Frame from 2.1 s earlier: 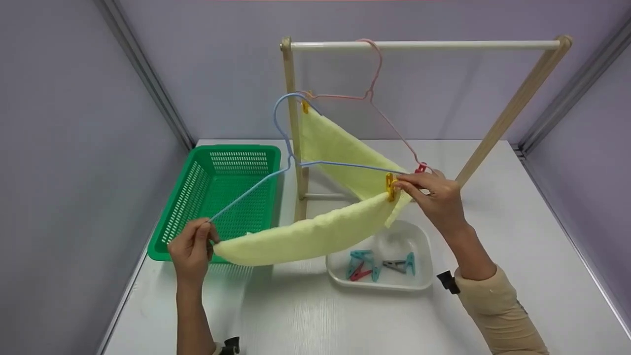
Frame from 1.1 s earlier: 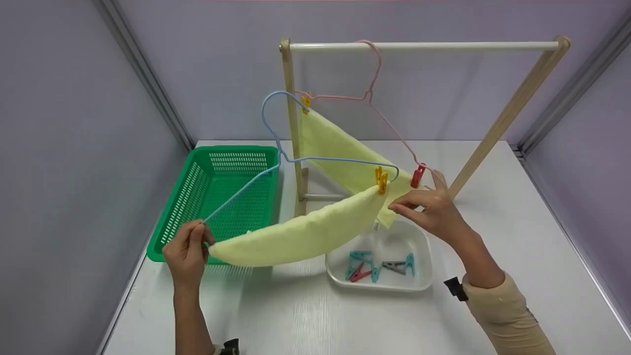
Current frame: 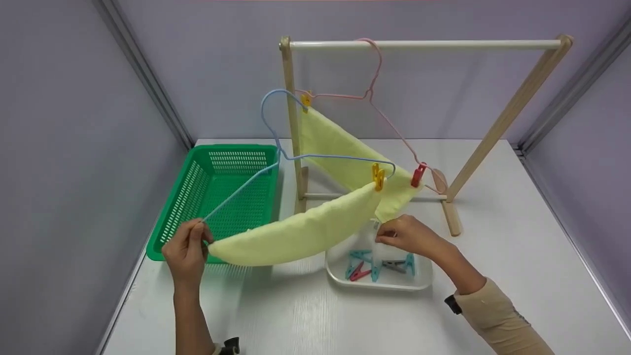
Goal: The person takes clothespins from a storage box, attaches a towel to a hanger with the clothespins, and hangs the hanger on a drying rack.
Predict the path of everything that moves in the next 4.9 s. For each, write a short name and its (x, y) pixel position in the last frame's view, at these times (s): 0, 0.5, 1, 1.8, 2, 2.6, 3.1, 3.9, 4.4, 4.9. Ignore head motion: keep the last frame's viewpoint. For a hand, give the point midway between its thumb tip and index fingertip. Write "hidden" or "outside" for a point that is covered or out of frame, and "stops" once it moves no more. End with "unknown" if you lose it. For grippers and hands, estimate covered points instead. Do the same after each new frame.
teal clothespin: (361, 254) (361, 254) (361, 254) (361, 254) (361, 254) (360, 258) hidden hidden (379, 259) (380, 255)
right hand: (375, 243) (370, 258) (370, 262) (369, 264) (366, 263) (366, 263) (358, 265) (370, 261) (377, 262) (377, 258)

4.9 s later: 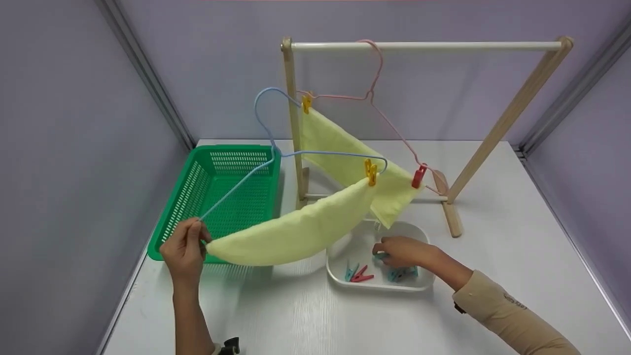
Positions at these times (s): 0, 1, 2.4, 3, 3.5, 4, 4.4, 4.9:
teal clothespin: (381, 256) (388, 249) (382, 237) (379, 235) (372, 233) (364, 231) (358, 231) (347, 228)
right hand: (377, 259) (380, 248) (376, 236) (374, 234) (370, 235) (363, 231) (357, 229) (349, 227)

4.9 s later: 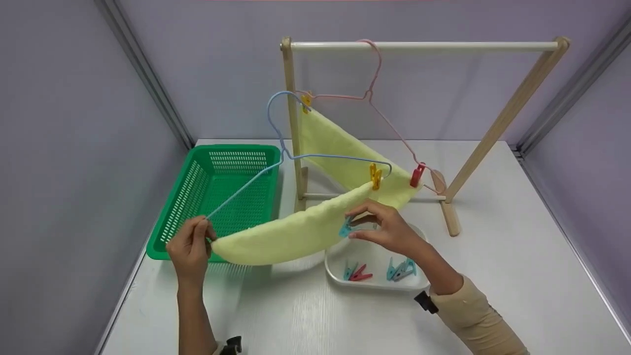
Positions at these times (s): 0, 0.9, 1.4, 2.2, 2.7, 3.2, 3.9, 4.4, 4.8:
yellow towel: (301, 234) (300, 234) (298, 235) (289, 238) (282, 242) (280, 245) (283, 248) (285, 235) (316, 220)
teal clothespin: (346, 228) (334, 229) (315, 227) (300, 230) (292, 230) (283, 230) (274, 232) (262, 236) (253, 246)
right hand: (348, 227) (328, 223) (315, 227) (301, 230) (294, 230) (286, 231) (278, 230) (265, 235) (255, 247)

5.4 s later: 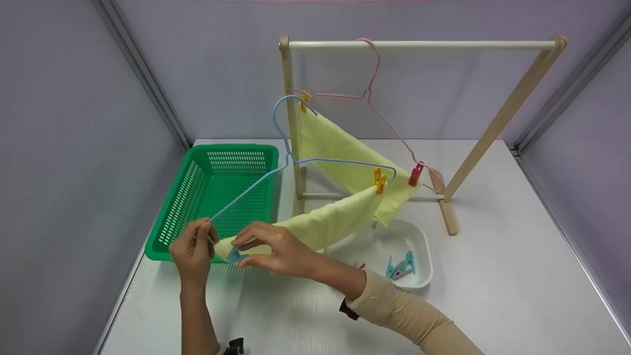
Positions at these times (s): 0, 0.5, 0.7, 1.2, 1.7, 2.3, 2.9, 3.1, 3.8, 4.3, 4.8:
blue wire hanger: (293, 163) (293, 162) (294, 162) (293, 162) (296, 162) (304, 164) (306, 166) (307, 165) (305, 166) (302, 165) (296, 164)
yellow towel: (308, 231) (307, 231) (307, 231) (309, 230) (309, 229) (319, 227) (318, 228) (320, 228) (294, 243) (307, 236) (305, 234)
teal clothespin: (235, 255) (234, 247) (233, 248) (231, 243) (230, 240) (236, 242) (235, 241) (237, 241) (234, 238) (231, 238) (227, 237)
left hand: (210, 225) (209, 224) (209, 225) (209, 224) (211, 223) (218, 224) (221, 225) (223, 225) (220, 227) (216, 227) (212, 227)
right hand: (236, 257) (235, 249) (234, 250) (235, 244) (231, 240) (229, 236) (224, 233) (225, 232) (271, 205) (328, 177) (362, 161)

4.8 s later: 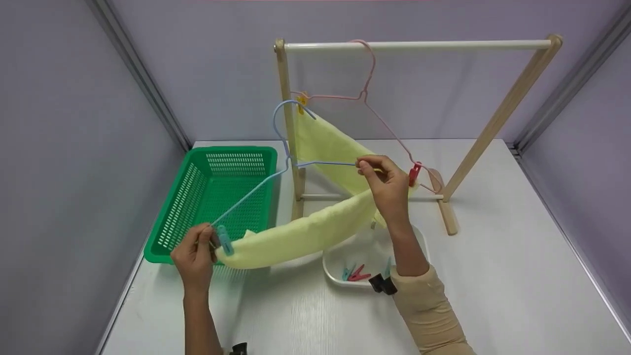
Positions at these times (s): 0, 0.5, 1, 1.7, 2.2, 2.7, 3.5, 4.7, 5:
blue wire hanger: (293, 166) (290, 167) (285, 167) (305, 159) (327, 163) (343, 163) (377, 162) (452, 159) (453, 154)
yellow towel: (303, 236) (301, 237) (301, 236) (322, 234) (341, 243) (357, 242) (382, 239) (422, 235) (424, 230)
yellow clothespin: (380, 184) (379, 185) (382, 183) (409, 184) (430, 188) (446, 191) (474, 193) (515, 188) (507, 180)
teal clothespin: (225, 240) (223, 243) (220, 242) (236, 235) (254, 240) (267, 238) (297, 233) (357, 233) (365, 230)
left hand: (210, 229) (208, 230) (203, 230) (221, 223) (238, 227) (244, 232) (267, 231) (328, 231) (339, 235)
right hand: (359, 162) (376, 162) (387, 167) (420, 169) (445, 172) (461, 175) (489, 180) (530, 176) (519, 167)

